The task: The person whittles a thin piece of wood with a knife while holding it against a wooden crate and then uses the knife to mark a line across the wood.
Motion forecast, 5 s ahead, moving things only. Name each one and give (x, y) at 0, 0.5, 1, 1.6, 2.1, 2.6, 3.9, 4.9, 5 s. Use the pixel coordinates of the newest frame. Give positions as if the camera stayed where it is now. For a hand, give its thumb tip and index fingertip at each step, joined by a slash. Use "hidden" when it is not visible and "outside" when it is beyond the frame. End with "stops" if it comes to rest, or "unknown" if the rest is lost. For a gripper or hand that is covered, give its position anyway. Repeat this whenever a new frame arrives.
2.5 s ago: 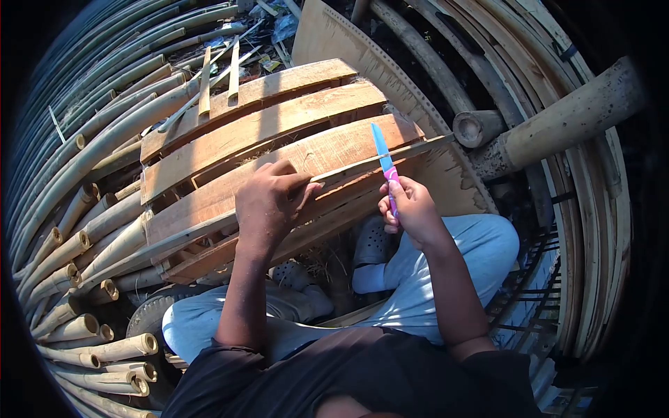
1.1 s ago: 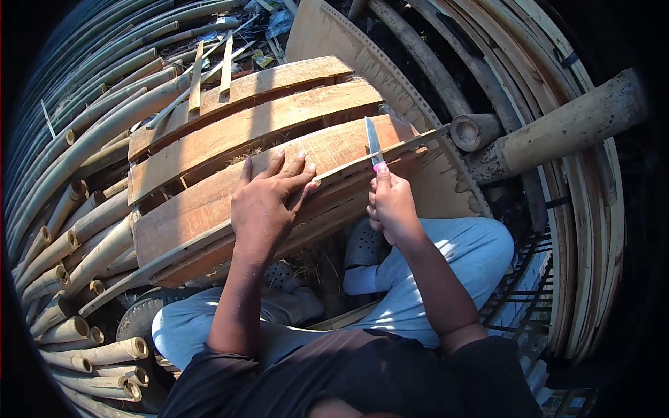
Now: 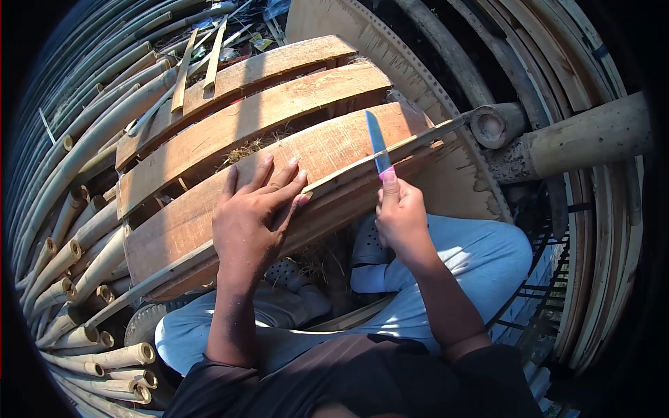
knife with pink handle: (385, 167) (383, 167) (414, 152) (406, 154) (374, 167) (380, 164) (354, 186) (478, 153) (388, 173)
long thin bamboo strip: (272, 212) hidden hidden (267, 213) (266, 215) (267, 214) (268, 186) stops
right hand: (393, 166)/(387, 195) (387, 167)/(389, 197) (416, 154)/(408, 181) (408, 155)/(401, 184) (381, 170)/(372, 197) (383, 168)/(377, 196) (395, 174)/(386, 201) (460, 157)/(440, 175) (414, 166)/(403, 190)

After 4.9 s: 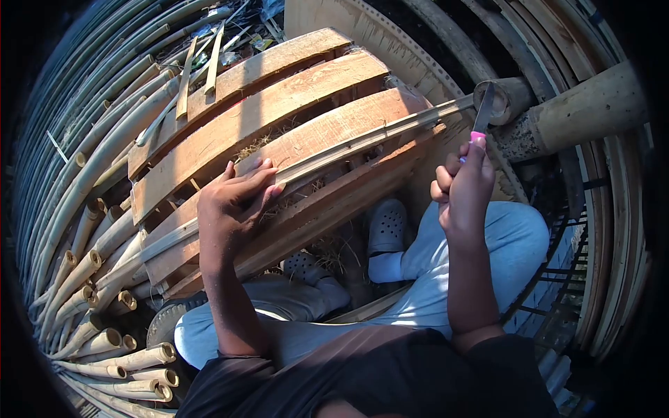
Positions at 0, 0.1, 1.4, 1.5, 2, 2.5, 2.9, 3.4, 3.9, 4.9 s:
knife with pink handle: (480, 130) (390, 157) (422, 137) (446, 135) (390, 147) (389, 151) (415, 131) (392, 144) (389, 142) (386, 159)
right hand: (462, 135)/(443, 155) (416, 149)/(406, 173) (426, 145)/(410, 164) (436, 141)/(420, 160) (395, 153)/(392, 178) (392, 156)/(384, 184) (418, 138)/(409, 164) (388, 149)/(384, 176) (396, 149)/(387, 175) (385, 161)/(374, 185)

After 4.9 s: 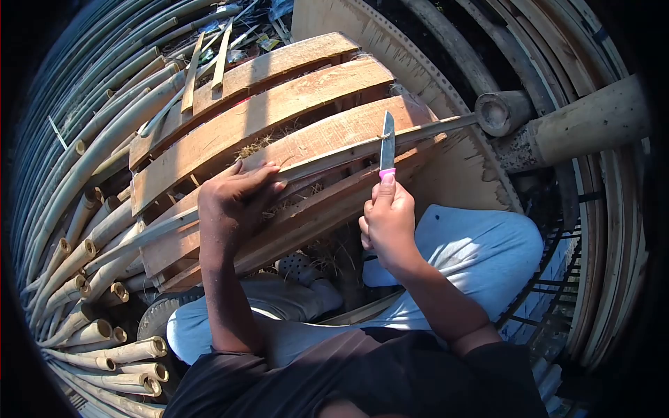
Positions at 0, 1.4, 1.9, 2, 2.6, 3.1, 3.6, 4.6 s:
knife with pink handle: (388, 164) (424, 103) (379, 132) (381, 130) (389, 125) (385, 126) (389, 132) (383, 125)
long thin bamboo strip: (276, 178) (279, 176) (291, 169) (291, 168) (329, 170) (324, 173) (317, 172) (325, 175)
left hand: (278, 185)/(275, 165) (281, 188)/(274, 169) (253, 196)/(250, 182) (276, 188)/(271, 176) (366, 152)/(366, 142) (356, 148)/(364, 139) (348, 150)/(356, 136) (314, 128)/(316, 125)
right hand: (387, 166)/(375, 189) (423, 144)/(437, 142) (403, 128)/(407, 131) (402, 130)/(405, 131) (408, 136)/(411, 133) (407, 136)/(409, 138) (406, 135)/(410, 137) (405, 132)/(400, 129)

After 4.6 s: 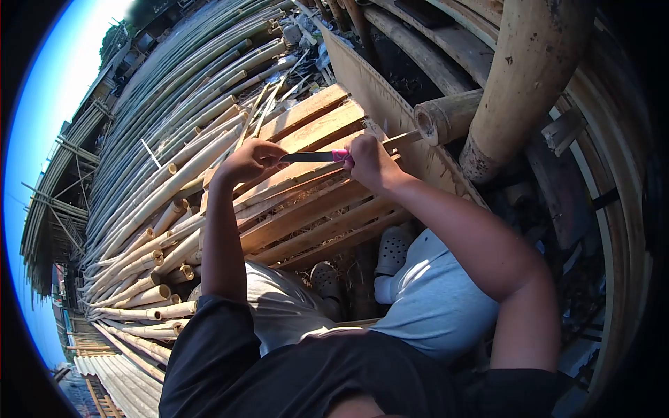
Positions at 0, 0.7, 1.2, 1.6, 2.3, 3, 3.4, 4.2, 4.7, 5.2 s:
knife with pink handle: (328, 157) (338, 153) (333, 147) (346, 150) (359, 95) (358, 115) (347, 128) (348, 119) (355, 132) (383, 122)
long thin bamboo strip: (282, 192) (282, 193) (270, 182) (270, 190) (271, 192) (276, 187) (270, 180) (255, 179) (264, 195) (270, 196)
left hand: (282, 164)/(285, 162) (315, 182)/(311, 171) (274, 184)/(273, 180) (275, 195)/(270, 189) (313, 167)/(310, 174) (311, 160)/(303, 166) (308, 160)/(303, 164) (283, 167)/(279, 168) (295, 177)/(289, 177) (303, 177)/(298, 175)
right hand: (351, 159)/(346, 157) (349, 160)/(351, 159) (342, 150)/(349, 142) (356, 145)/(358, 141) (361, 97)/(375, 102) (361, 113)/(378, 130) (351, 132)/(363, 145) (351, 141)/(356, 127) (364, 139)/(366, 129) (387, 122)/(397, 136)

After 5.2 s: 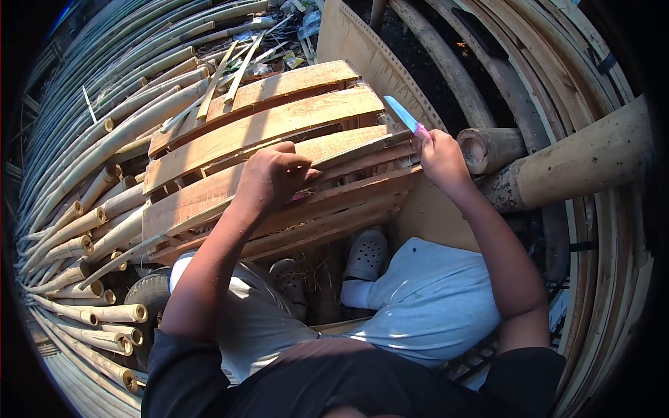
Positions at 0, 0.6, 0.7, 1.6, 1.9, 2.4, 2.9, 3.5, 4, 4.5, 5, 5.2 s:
knife with pink handle: (414, 126) (395, 132) (382, 134) (379, 138) (385, 138) (370, 152) (364, 143) (363, 150) (371, 148) (394, 123) (399, 140) (400, 138)
left hand: (313, 171)/(305, 168) (319, 170)/(307, 169) (317, 171)/(305, 170) (323, 172)/(313, 170) (322, 168)/(314, 165) (320, 169)/(315, 164) (323, 175)/(310, 173) (273, 198)/(265, 181) (285, 178)/(286, 166) (300, 179)/(301, 166) (313, 166)/(316, 156) (313, 165)/(315, 156)
right hand: (421, 130)/(422, 145) (396, 132)/(396, 160) (391, 130)/(392, 155) (377, 139)/(379, 166) (383, 135)/(384, 159) (379, 150)/(375, 175) (376, 151)/(377, 143) (379, 159)/(380, 151) (383, 156)/(385, 154) (406, 134)/(406, 123) (399, 142)/(407, 140) (397, 133)/(406, 137)

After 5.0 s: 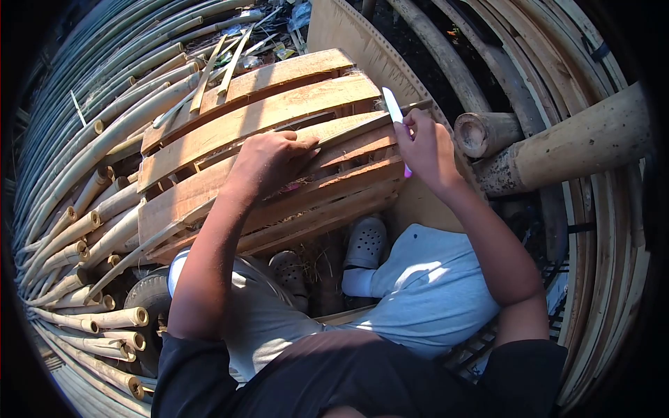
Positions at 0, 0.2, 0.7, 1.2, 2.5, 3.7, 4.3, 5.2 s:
knife with pink handle: (398, 125) (399, 123) (397, 122) (382, 130) (401, 117) (413, 124) (384, 131) (370, 139)
left hand: (313, 153)/(315, 144) (313, 153)/(314, 144) (314, 152)/(312, 146) (315, 154)/(315, 145) (309, 156)/(308, 146) (304, 160)/(305, 150) (304, 160)/(293, 161) (315, 160)/(305, 158)
right hand: (399, 127)/(406, 126) (396, 118)/(405, 122) (393, 115)/(399, 124) (377, 123)/(382, 128) (393, 122)/(401, 126) (412, 126)/(418, 144) (388, 126)/(395, 148) (371, 135)/(378, 164)

